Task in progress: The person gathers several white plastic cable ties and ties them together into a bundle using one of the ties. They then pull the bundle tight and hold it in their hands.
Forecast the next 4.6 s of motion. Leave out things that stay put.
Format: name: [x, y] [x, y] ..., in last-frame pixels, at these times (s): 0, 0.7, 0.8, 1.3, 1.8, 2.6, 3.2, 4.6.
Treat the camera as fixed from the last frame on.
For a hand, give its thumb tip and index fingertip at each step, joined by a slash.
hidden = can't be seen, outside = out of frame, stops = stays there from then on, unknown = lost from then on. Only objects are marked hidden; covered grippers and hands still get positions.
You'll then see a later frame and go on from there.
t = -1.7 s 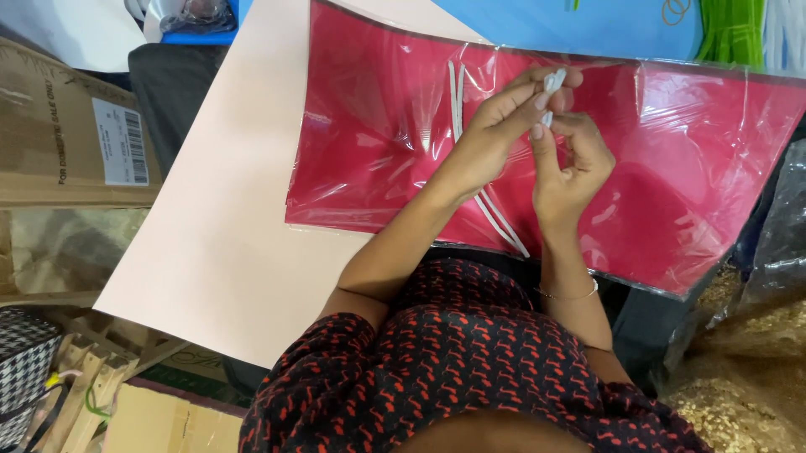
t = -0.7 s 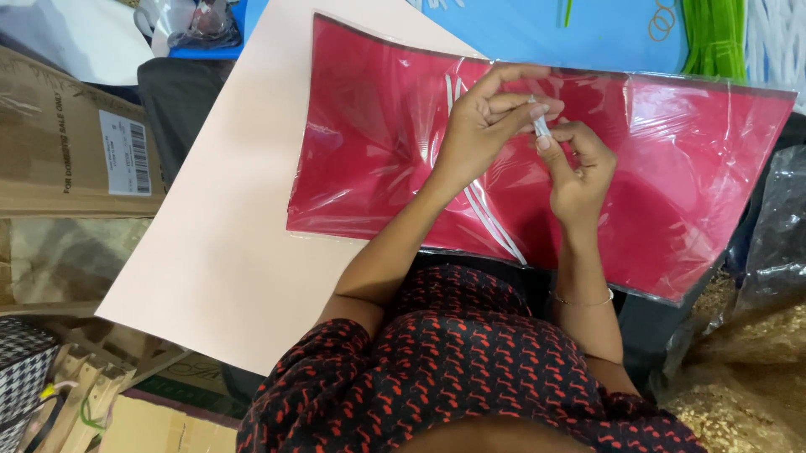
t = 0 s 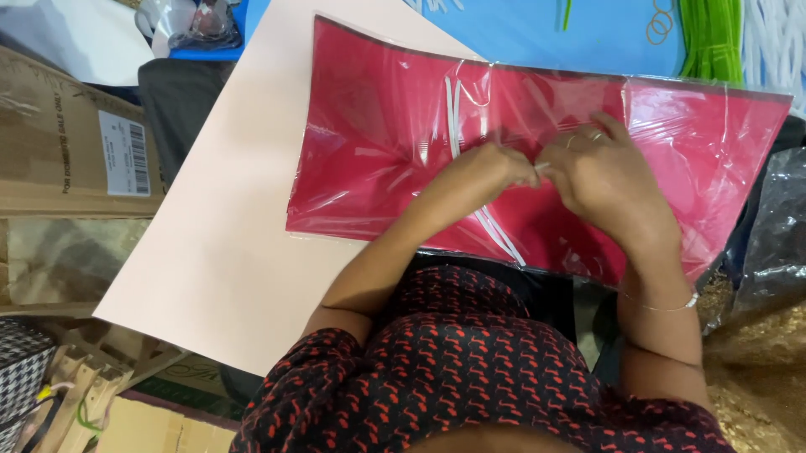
bundle of folded white ties: [539, 169] [480, 98] [490, 101] [431, 83] [471, 106] [480, 96] [487, 103] [509, 133]
white fuzzy tie: [481, 206] [481, 206] [481, 206] [476, 161] [509, 145] [488, 133] [551, 160] [526, 249]
white fuzzy tie: [475, 211] [475, 211] [475, 211] [475, 165] [509, 150] [455, 193] stops
left hand: [521, 178]/[533, 189] [476, 118]/[501, 115] [484, 123]/[510, 125] [436, 106]/[454, 91] [463, 125]/[493, 117] [505, 126]/[506, 102] [497, 120]/[512, 100] [521, 161]/[526, 160]
right hand: [543, 167]/[550, 155] [488, 152]/[490, 152] [517, 135]/[519, 134] [474, 172]/[484, 173] [514, 150]/[523, 150] [492, 164]/[510, 137] [543, 157]/[555, 138] [562, 174]/[567, 174]

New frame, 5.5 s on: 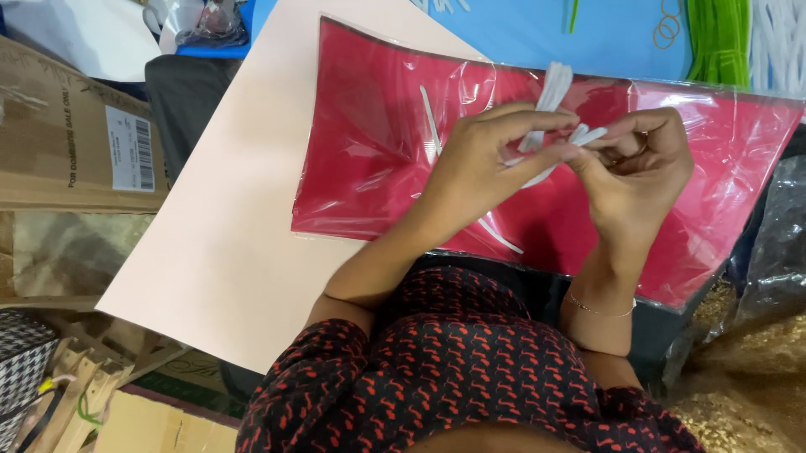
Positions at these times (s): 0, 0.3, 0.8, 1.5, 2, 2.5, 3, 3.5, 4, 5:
bundle of folded white ties: [547, 106] [552, 106] [550, 119] [552, 124] [550, 121] [553, 96] [583, 120] [499, 61] [513, 72] [495, 62]
white fuzzy tie: [524, 181] [524, 188] [505, 213] [510, 215] [509, 215] [553, 167] [547, 180] [524, 109] [537, 117] [517, 110]
left hand: [570, 151]/[574, 122] [569, 157]/[576, 130] [565, 165]/[574, 148] [568, 164]/[575, 148] [563, 162]/[572, 148] [559, 146]/[576, 120] [576, 163]/[587, 155] [522, 78]/[527, 83] [530, 97]/[537, 95] [514, 77]/[521, 68]
right hand: [561, 140]/[610, 134] [568, 137]/[605, 114] [595, 143]/[599, 133] [615, 129]/[622, 123] [602, 135]/[607, 119] [594, 146]/[598, 139] [587, 151]/[594, 141] [538, 163]/[541, 166] [564, 155]/[591, 156] [537, 167]/[557, 159]

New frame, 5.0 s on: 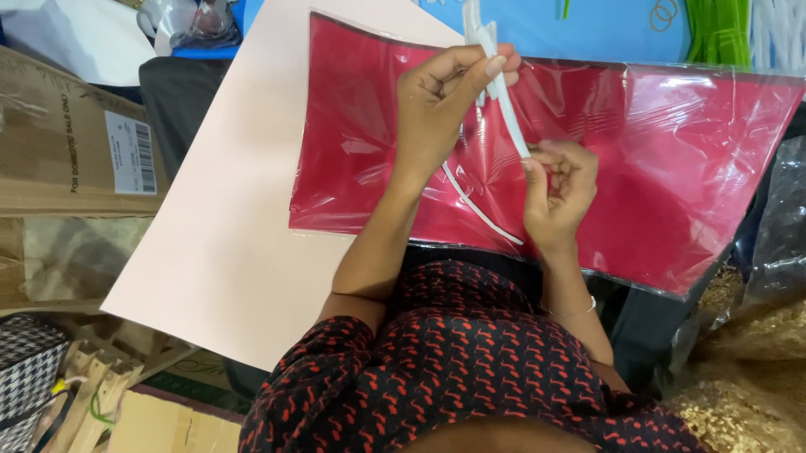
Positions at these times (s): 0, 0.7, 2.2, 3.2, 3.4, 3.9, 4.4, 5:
bundle of folded white ties: [479, 53] [503, 88] [540, 87] [518, 77] [523, 79] [531, 80] [435, 51] [438, 54]
white fuzzy tie: [505, 101] [514, 130] [559, 114] [564, 79] [554, 79] [546, 77] hidden hidden
white fuzzy tie: [455, 182] [455, 182] [455, 182] [455, 182] [455, 182] [455, 182] [455, 182] [490, 116]
left hand: [499, 67]/[505, 58] [516, 91]/[529, 86] [547, 125]/[559, 115] [534, 105]/[556, 97] [531, 109]/[559, 97] [536, 112]/[565, 92] [447, 68]/[458, 47] [452, 70]/[460, 49]
right hand: [529, 158]/[549, 149] [570, 142]/[559, 144] [538, 129]/[559, 124] [550, 105]/[551, 110] [545, 106]/[548, 109] [542, 115]/[546, 114] [473, 133]/[470, 131] [504, 113]/[510, 114]

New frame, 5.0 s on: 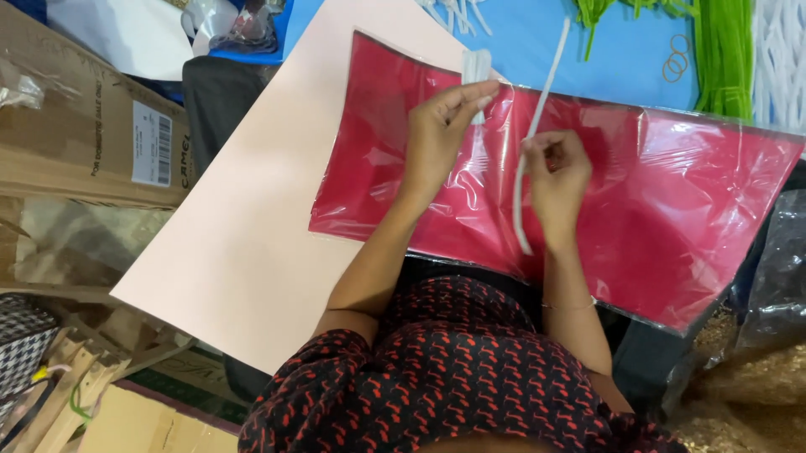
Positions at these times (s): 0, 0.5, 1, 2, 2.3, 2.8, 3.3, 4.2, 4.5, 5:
bundle of folded white ties: [476, 84] [503, 97] [536, 119] [544, 114] [555, 125] [554, 140] [550, 134] [561, 135] [568, 139] [526, 93]
white fuzzy tie: [526, 145] [506, 184] [561, 137] [578, 126] [589, 149] [603, 144] [579, 184] [572, 179] [580, 169] [528, 118]
left hand: [488, 101]/[497, 82] [522, 101]/[524, 98] [542, 139]/[553, 133] [553, 144]/[558, 125] [570, 157]/[570, 143] [572, 168]/[571, 157] [566, 169]/[570, 162] [562, 173]/[565, 157] [565, 179]/[562, 165] [522, 111]/[541, 118]
right hand: [527, 144]/[533, 146] [507, 194]/[493, 187] [538, 173]/[523, 195] [552, 176]/[529, 192] [544, 175]/[534, 192] [622, 138]/[622, 119] [588, 146]/[602, 139] [579, 146]/[591, 140] [577, 145]/[592, 144] [533, 166]/[539, 165]

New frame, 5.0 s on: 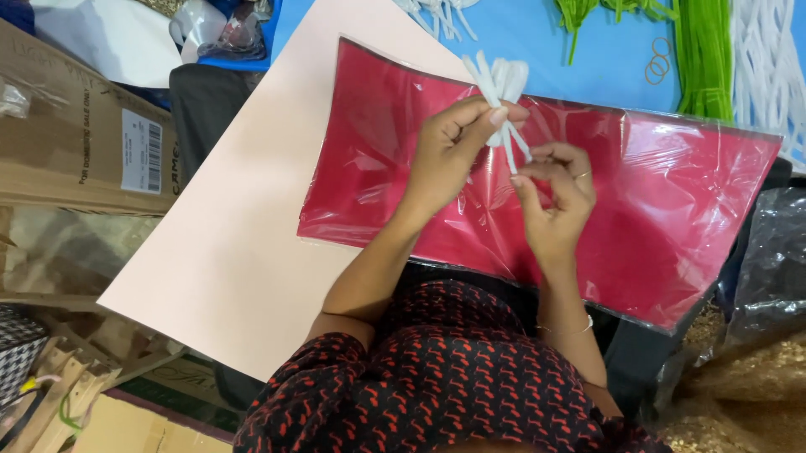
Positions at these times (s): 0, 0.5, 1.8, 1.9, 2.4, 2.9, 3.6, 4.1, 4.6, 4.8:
bundle of folded white ties: [506, 96] [518, 104] [521, 106] [516, 102] [505, 97] [530, 109] [508, 106] [516, 108] [535, 122] [542, 125]
white fuzzy tie: [501, 120] [510, 134] [515, 125] [512, 126] [505, 123] [521, 131] [517, 172] [580, 138] [606, 159] [604, 163]
left hand: [503, 113]/[522, 120] [516, 131]/[531, 130] [517, 127]/[532, 128] [514, 126]/[528, 124] [509, 116]/[523, 118] [534, 132]/[542, 142] [519, 125]/[526, 123] [522, 137]/[534, 122] [537, 147]/[552, 138] [542, 152]/[558, 142]
right hand: [517, 167]/[523, 167] [539, 167]/[546, 165] [544, 170]/[542, 172] [532, 171]/[531, 173] [531, 164]/[529, 173] [512, 158]/[527, 148] [530, 166]/[537, 164] [572, 156]/[591, 158] [605, 169]/[615, 179] [602, 170]/[623, 189]

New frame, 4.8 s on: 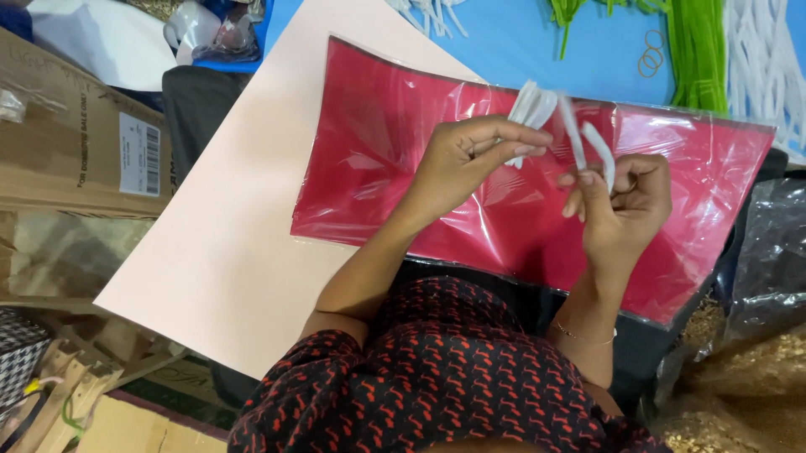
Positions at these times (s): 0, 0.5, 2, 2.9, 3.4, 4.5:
bundle of folded white ties: [529, 120] [540, 134] [548, 191] [569, 176] [549, 187] [522, 150]
white fuzzy tie: [594, 157] [589, 178] [548, 173] [668, 128] [659, 136] [603, 130]
long white fuzzy tie: hidden hidden hidden [767, 102] [761, 110] [635, 67]
left hand: [529, 147]/[545, 136] [529, 159]/[549, 155] [536, 199]/[556, 212] [549, 193]/[572, 187] [535, 200]/[554, 198] [521, 166]/[532, 145]
right hand: [592, 165]/[614, 183] [594, 181]/[618, 195] [547, 171]/[537, 160] [740, 85]/[704, 99] [739, 85]/[692, 104] [551, 110]/[553, 126]

